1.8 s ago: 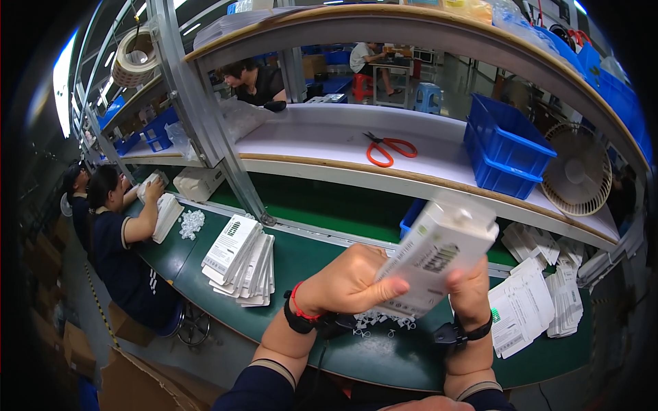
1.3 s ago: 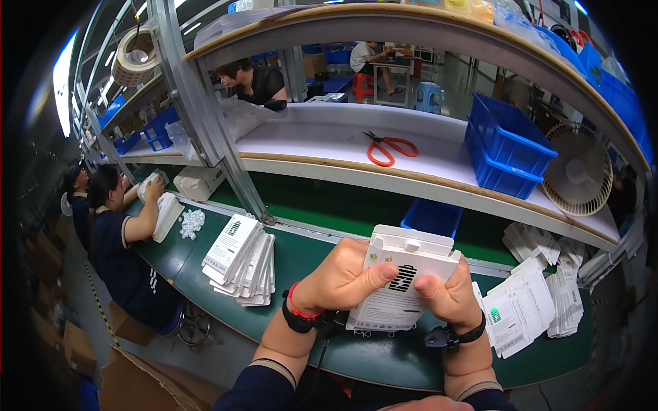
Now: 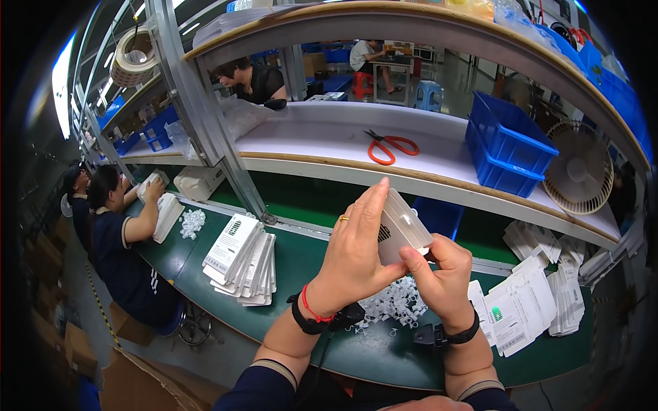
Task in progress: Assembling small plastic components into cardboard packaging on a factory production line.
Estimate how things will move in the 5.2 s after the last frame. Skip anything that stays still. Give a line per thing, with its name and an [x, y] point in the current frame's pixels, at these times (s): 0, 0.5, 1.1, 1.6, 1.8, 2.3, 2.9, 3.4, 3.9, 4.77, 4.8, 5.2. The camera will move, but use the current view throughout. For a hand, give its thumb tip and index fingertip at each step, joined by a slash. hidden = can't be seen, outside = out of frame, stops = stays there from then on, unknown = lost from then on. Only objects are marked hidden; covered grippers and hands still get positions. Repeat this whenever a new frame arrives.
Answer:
white cardboard battery box: [396, 231] [396, 232] [393, 243] [409, 234] [418, 235] [407, 222] [406, 219] [403, 213] [382, 232] [231, 234] [233, 234] [226, 239]
left hand: [409, 259]/[383, 180] [405, 262]/[389, 201] [399, 264]/[399, 199] [403, 262]/[410, 200] [398, 265]/[406, 199] [394, 255]/[390, 188] [401, 250]/[388, 187] [399, 244]/[381, 184] [382, 258]/[352, 199] [246, 262]/[224, 221] [247, 262]/[224, 219] [350, 287]/[355, 244]
right hand: [406, 251]/[411, 249] [424, 241]/[415, 207] [411, 255]/[402, 224] [437, 231]/[438, 226] [456, 225]/[454, 225] [428, 238]/[440, 201] [428, 229]/[439, 193] [421, 231]/[434, 208] [414, 238]/[426, 209] [453, 231]/[460, 247] [457, 231]/[464, 246] [467, 238]/[476, 237]

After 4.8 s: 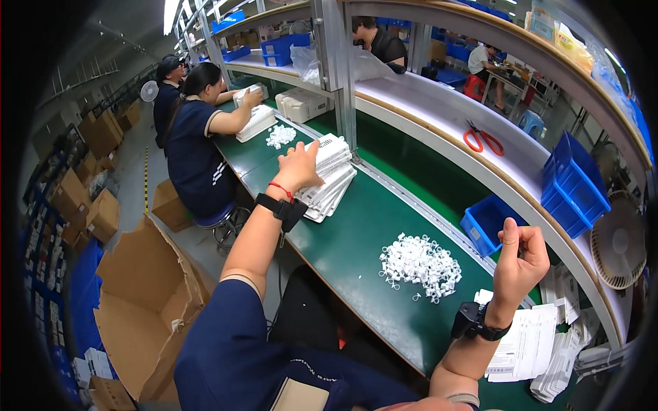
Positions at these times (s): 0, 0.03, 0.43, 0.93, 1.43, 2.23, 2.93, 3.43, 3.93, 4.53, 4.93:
white cardboard battery box: [483, 302] [483, 302] [483, 302] [484, 320] [486, 318] [480, 231] [468, 235] [472, 225] [460, 233] [454, 228] [454, 220]
small white plastic hang hook: hidden hidden hidden hidden hidden [464, 221] [461, 224] [463, 218] [460, 205] [452, 206] [453, 209]
left hand: [320, 185]/[316, 144] [321, 185]/[318, 142] [405, 237]/[425, 203] [436, 276]/[442, 277] [440, 276]/[441, 278] [460, 226]/[467, 224] [461, 230]/[472, 219] [460, 222]/[460, 217] [457, 208]/[455, 207] [453, 208]/[450, 206] [453, 211]/[453, 213]
right hand: [507, 222]/[507, 239] [510, 223]/[510, 241] [514, 239]/[522, 242] [470, 330]/[497, 318] [491, 313]/[511, 302] [489, 226]/[489, 217] [469, 228]/[470, 225] [472, 225]/[475, 215] [463, 231]/[469, 208] [452, 233]/[464, 196] [452, 237]/[464, 199]

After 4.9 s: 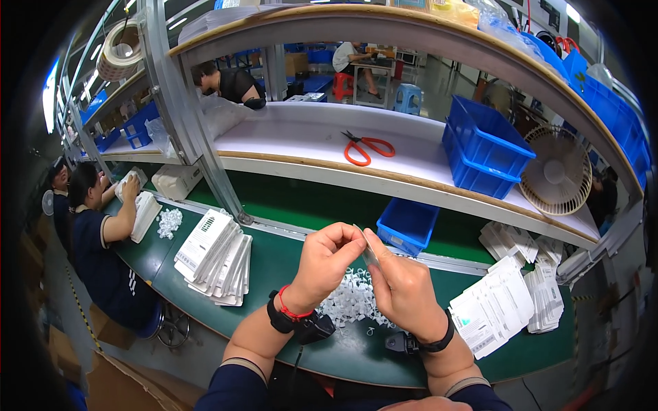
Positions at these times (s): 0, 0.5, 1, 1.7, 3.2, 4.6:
white cardboard battery box: [368, 257] [381, 270] [392, 284] [382, 288] [369, 281] [385, 293]
small white plastic hang hook: [363, 239] hidden hidden hidden [368, 244] [394, 259]
left hand: [363, 242]/[364, 243] [374, 262]/[373, 259] [394, 294]/[391, 263] [397, 288]/[385, 226] [317, 356]/[404, 239] [389, 346]/[415, 250]
right hand: [374, 269]/[370, 229] [397, 271]/[386, 256] [402, 277]/[406, 270] [418, 255]/[428, 251] [377, 305]/[369, 282] [401, 279]/[397, 279]

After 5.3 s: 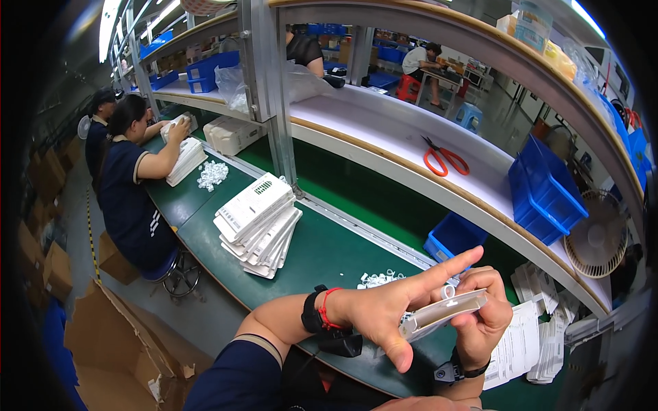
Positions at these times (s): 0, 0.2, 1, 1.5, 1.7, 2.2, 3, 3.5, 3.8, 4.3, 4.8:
white cardboard battery box: [440, 315] [455, 309] [462, 299] [451, 296] [443, 292] [442, 290] [443, 256] [432, 247] [441, 256] [436, 260] [446, 260]
small white plastic hang hook: [449, 292] [467, 288] [473, 255] [456, 250] [447, 244] [441, 251] [447, 225] [447, 231] [454, 246] [449, 253] hidden
left hand: [401, 375]/[467, 253] [428, 342]/[475, 273] [433, 333]/[432, 311] [408, 323]/[427, 307] [400, 312]/[420, 300] [412, 297]/[429, 290] [441, 272]/[425, 206] [435, 277]/[427, 204] [436, 283]/[440, 219] [434, 286]/[440, 218] [426, 280]/[447, 220]
right hand: [444, 327]/[450, 300] [463, 318]/[470, 302] [469, 323]/[458, 301] [426, 336]/[434, 321] [420, 335]/[427, 320] [423, 346]/[427, 319] [432, 276]/[438, 284] [441, 283]/[443, 256] [457, 277]/[463, 232] [441, 282]/[444, 247] [464, 266]/[467, 263]

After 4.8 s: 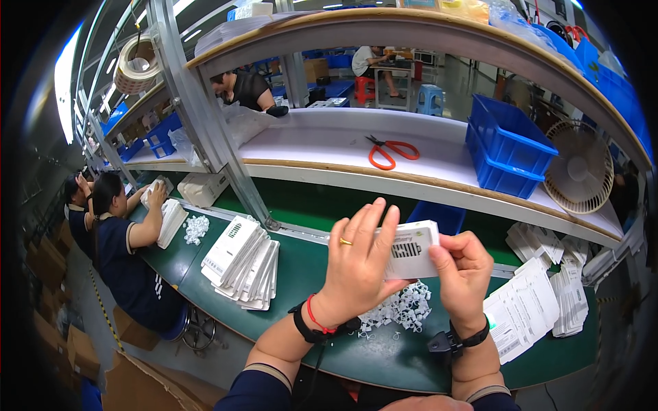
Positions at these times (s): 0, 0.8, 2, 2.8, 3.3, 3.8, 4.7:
white cardboard battery box: [403, 252] [394, 238] [238, 233] [232, 244] stops
left hand: [402, 274]/[395, 212] [387, 270]/[377, 202] [264, 241]/[235, 220] outside outside outside [416, 357]/[442, 316]
right hand: [431, 251]/[434, 247] [412, 259]/[421, 223] [439, 253]/[455, 255] unknown

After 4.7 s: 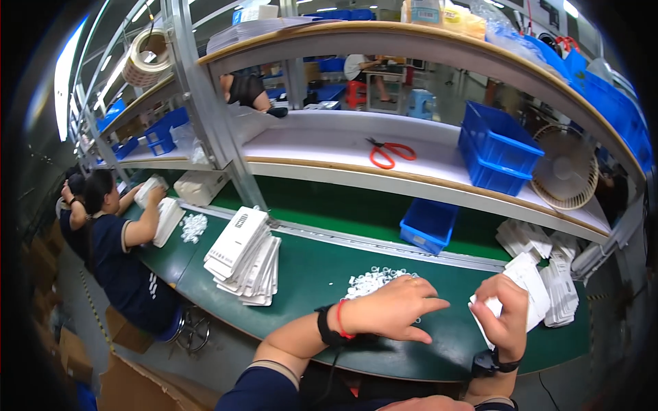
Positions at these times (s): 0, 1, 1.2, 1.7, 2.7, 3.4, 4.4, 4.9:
white cardboard battery box: [488, 313] [492, 314] [492, 314] [457, 271] [444, 277] [442, 278] [420, 268] [411, 268]
small white plastic hang hook: hidden [431, 303] [433, 311] [419, 272] [434, 262] [434, 263] [414, 236] [400, 237]
left hand: [421, 346]/[444, 306] [421, 318]/[425, 314] [427, 315]/[431, 310] [411, 274]/[420, 262] [433, 279]/[435, 258] [435, 272]/[428, 264] [411, 240]/[409, 239] [404, 238]/[404, 236]
right hand: [472, 315]/[486, 306] [476, 320]/[501, 300] [478, 318]/[501, 299] [475, 251]/[498, 213] [445, 267]/[443, 261] [447, 262]/[445, 259] [424, 255]/[425, 244] [417, 253]/[414, 226]

